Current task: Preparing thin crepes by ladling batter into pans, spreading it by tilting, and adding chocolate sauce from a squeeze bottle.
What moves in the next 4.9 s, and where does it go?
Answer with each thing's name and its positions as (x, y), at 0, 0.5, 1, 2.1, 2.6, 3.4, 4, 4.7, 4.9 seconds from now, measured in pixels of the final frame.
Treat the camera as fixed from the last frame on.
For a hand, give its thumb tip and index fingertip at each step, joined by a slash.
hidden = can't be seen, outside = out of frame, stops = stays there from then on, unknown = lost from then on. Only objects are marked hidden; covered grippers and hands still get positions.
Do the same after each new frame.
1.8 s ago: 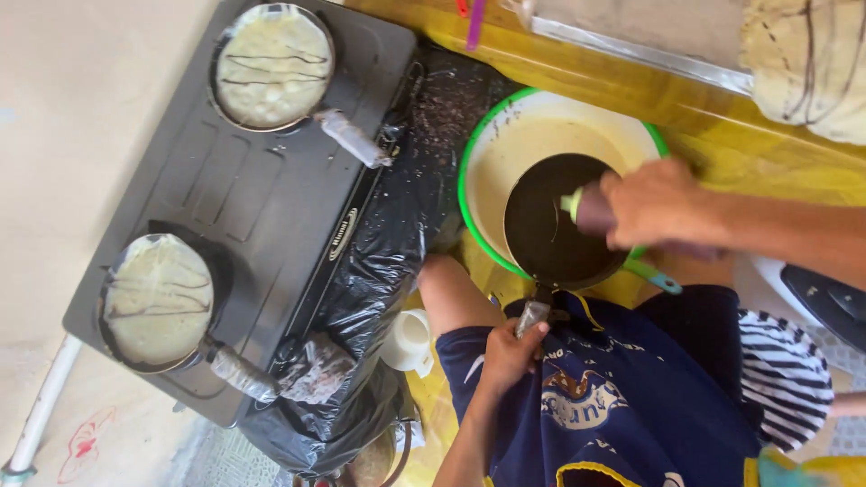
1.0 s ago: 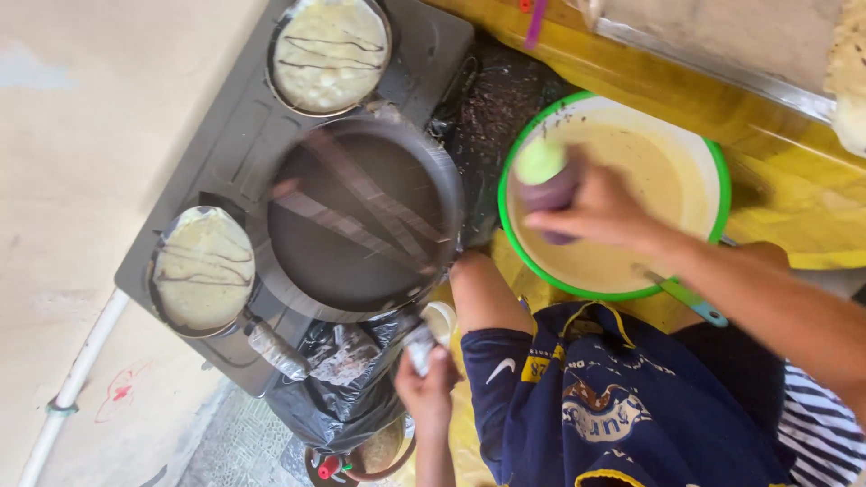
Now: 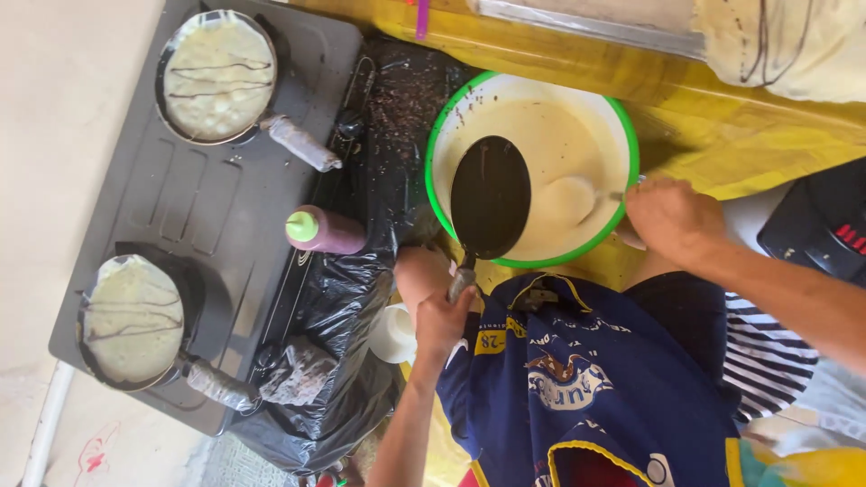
small black frying pan with wrapped handle: (490, 198) (505, 174) (483, 171) (577, 188) (577, 177) (534, 174) (515, 170) (385, 72) (231, 68)
small black frying pan with wrapped handle: (216, 77) (216, 77) (216, 77) (216, 77) (216, 77) (216, 77) (216, 77) (199, 37) outside
ladle with green handle: (609, 198) (636, 192) (609, 150) (621, 182) (643, 156) (600, 230) (609, 235) (618, 241) (618, 241)
left hand: (471, 286)/(456, 313) (475, 250)/(462, 284) (462, 249)/(465, 272) (542, 274)/(522, 304) (530, 275)/(521, 291) (477, 258)/(452, 276) (475, 260)/(453, 274) (404, 197)/(423, 222) (304, 140)/(328, 155)
right hand: (642, 225)/(650, 226) (719, 221)/(690, 185) (688, 177)/(667, 158) (691, 223)/(685, 183) (711, 211)/(718, 169) (630, 246)/(624, 243) (632, 215)/(636, 205) (244, 94)/(252, 111) (384, 8)/(349, 34)

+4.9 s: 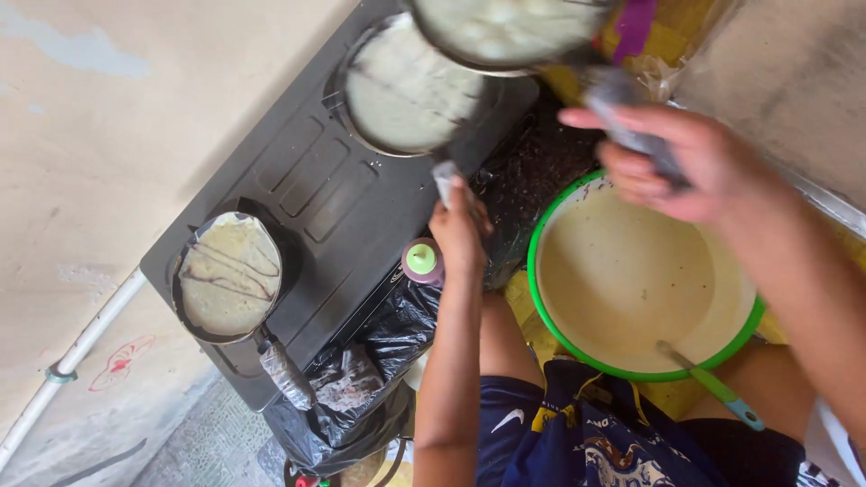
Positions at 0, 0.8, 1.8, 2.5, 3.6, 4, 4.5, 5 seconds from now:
small black frying pan with wrapped handle: (413, 88) (383, 93) stops
small black frying pan with wrapped handle: (511, 20) outside outside (333, 275) (671, 322) (645, 301) (230, 312) (546, 286)
chocolate sauce squeeze bottle with green cap: (424, 262) (424, 262) (424, 262) hidden (762, 422) (783, 385) (446, 251) (446, 250)
ladle with green handle: (710, 384) (710, 384) (710, 384) (710, 384) (710, 384) (710, 384) (710, 384) (681, 363)
left hand: (455, 180)/(467, 198) (474, 232)/(535, 226) (554, 338)/(583, 350) (478, 405)/(469, 387) (610, 416)/(592, 438) (582, 400)/(578, 422) (381, 444)/(386, 437) (513, 410)/(502, 434)
right hand: (620, 117)/(566, 121) outside outside (466, 318)/(480, 313) (716, 422)/(748, 378) (732, 384)/(770, 345) (434, 280)/(452, 231) (690, 378)/(685, 378)

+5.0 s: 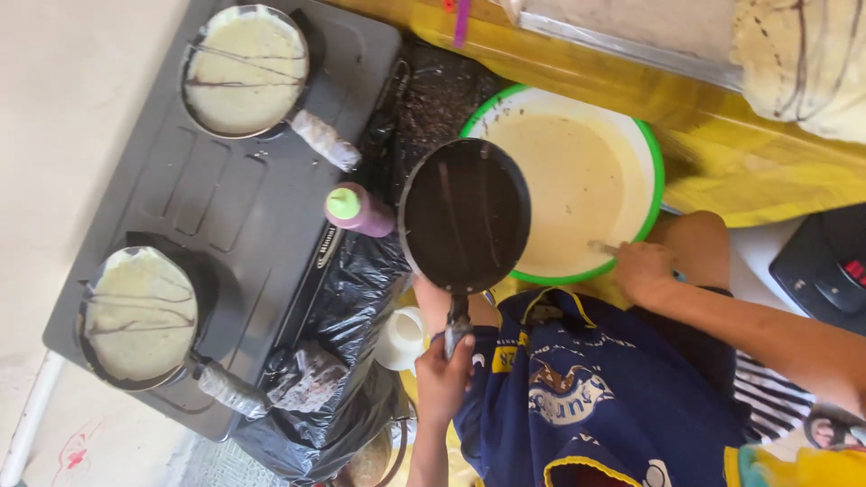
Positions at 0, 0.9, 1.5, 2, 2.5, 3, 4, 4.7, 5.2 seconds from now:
small black frying pan with wrapped handle: (464, 215) (522, 188) (507, 183) (573, 157) (611, 198) (607, 197) (579, 191) (552, 199) (545, 186)
ladle with green handle: (612, 250) (641, 215) (629, 174) (636, 211) (685, 186) (707, 176) (706, 179) (620, 252) (638, 260)
left hand: (466, 338)/(464, 364) (498, 261)/(488, 292) (493, 283)/(504, 301) (549, 256)/(553, 282) (572, 290)/(557, 313) (567, 293)/(556, 314) (542, 286)/(526, 305) (499, 281)/(480, 295) (534, 279)/(516, 295)
right hand: (622, 261)/(620, 263) (712, 248)/(700, 216) (706, 219)/(695, 186) (718, 257)/(704, 225) (747, 253)/(751, 214) (771, 247)/(782, 212) (765, 249)/(781, 214) (649, 270)/(636, 260) (532, 302)/(515, 285)

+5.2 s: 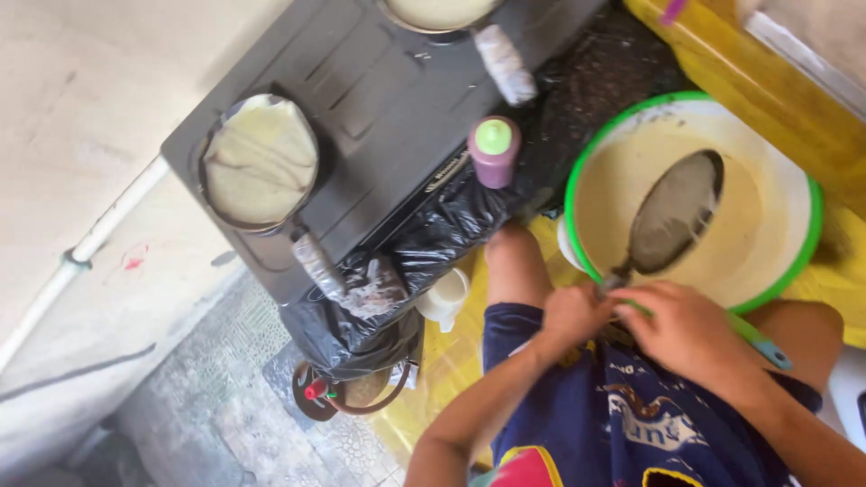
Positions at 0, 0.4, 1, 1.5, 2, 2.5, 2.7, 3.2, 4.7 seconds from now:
small black frying pan with wrapped handle: (675, 212) (701, 165) (264, 159) (248, 167) stops
small black frying pan with wrapped handle: (258, 164) (257, 164) (441, 61) outside outside (714, 33) (494, 112) (372, 199) (365, 143)
chocolate sauce squeeze bottle with green cap: (494, 150) (494, 150) (494, 150) (494, 150) (494, 150) (494, 150) (492, 145) (486, 132) (574, 168)
left hand: (621, 296)/(590, 303) (643, 294)/(634, 313) (310, 233)/(332, 246) (426, 303)/(471, 310) (558, 288)/(570, 304) (734, 292)/(695, 234) (609, 304)/(563, 243) (436, 332)/(434, 336) (459, 313)/(450, 310)
right hand: (625, 315)/(611, 292) (272, 261)/(287, 264) (559, 223)/(512, 206) outside outside (821, 215)/(744, 229) (636, 272)/(577, 293) (464, 162)/(501, 119) (552, 206)/(584, 146)

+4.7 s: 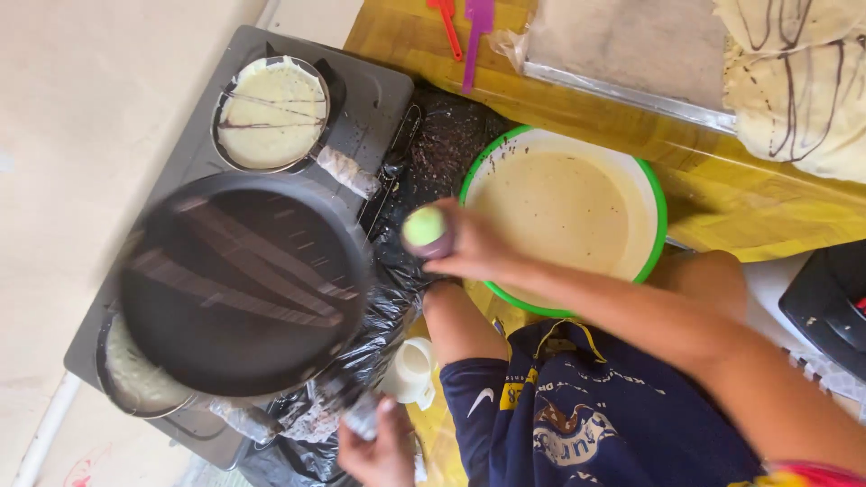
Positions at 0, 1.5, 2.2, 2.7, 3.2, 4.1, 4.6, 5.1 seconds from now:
small black frying pan with wrapped handle: (245, 284) (530, 219) (515, 210) (565, 180) (611, 232) (568, 205) (559, 219) (519, 241)
chocolate sauce squeeze bottle with green cap: (430, 231) (364, 260) stops
ladle with green handle: hidden (661, 245) (638, 191) (641, 227) (660, 220) (643, 278) (620, 285) (627, 288)
left hand: (389, 401)/(383, 400) (501, 289)/(484, 316) (500, 307)/(508, 320) (543, 279)/(545, 298) (571, 313)/(549, 330) (512, 302)/(489, 319) (509, 306)/(492, 323) (524, 312)/(521, 333)
right hand: (429, 269)/(431, 211) (750, 285)/(721, 245) (728, 219)/(698, 201) (751, 264)/(708, 241) (740, 279)/(724, 234) (667, 295)/(672, 297) (653, 304)/(624, 287) (372, 161)/(377, 165)

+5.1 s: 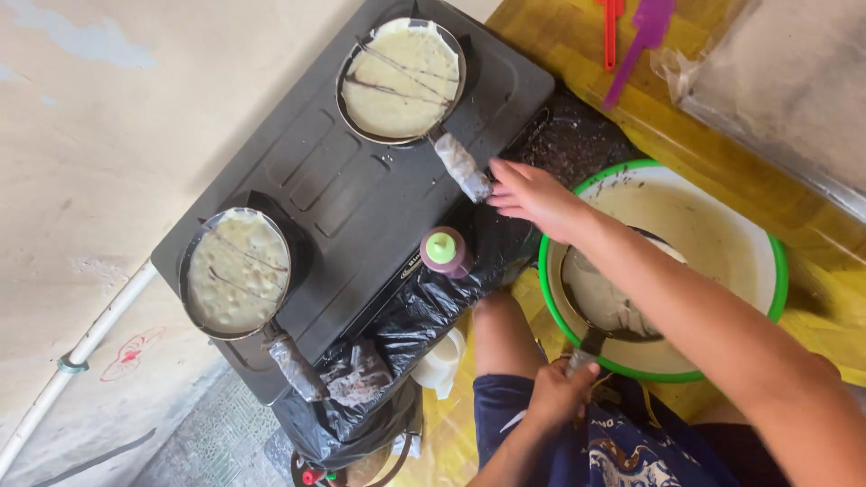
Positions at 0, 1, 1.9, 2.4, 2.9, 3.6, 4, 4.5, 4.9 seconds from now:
small black frying pan with wrapped handle: (401, 81) (809, 220) outside (393, 260) (349, 315) (681, 335) (614, 286) (211, 343) (578, 280)
small black frying pan with wrapped handle: (616, 291) (401, 88) stops
chocolate sauce squeeze bottle with green cap: (445, 253) (445, 253) (445, 253) (461, 255) (479, 258) (772, 422) (763, 338) (437, 264) (439, 266)
ladle with green handle: (709, 372) (728, 388) (728, 388) (728, 388) (728, 388) (728, 388) (728, 388) (728, 388) (705, 366)
left hand: (594, 363)/(584, 382) (443, 154)/(460, 166) (672, 342)/(671, 334) (531, 398)/(520, 379) (430, 435)/(433, 441) (626, 430)/(598, 434) (572, 409)/(554, 422) (406, 453)/(405, 441) (544, 400)/(527, 418)
right hand: (501, 168)/(497, 169) outside/(813, 349) outside (548, 347)/(546, 366) (459, 286)/(494, 234) (744, 431)/(761, 372) (710, 348)/(761, 293) (431, 304)/(447, 240) (713, 373)/(711, 368)

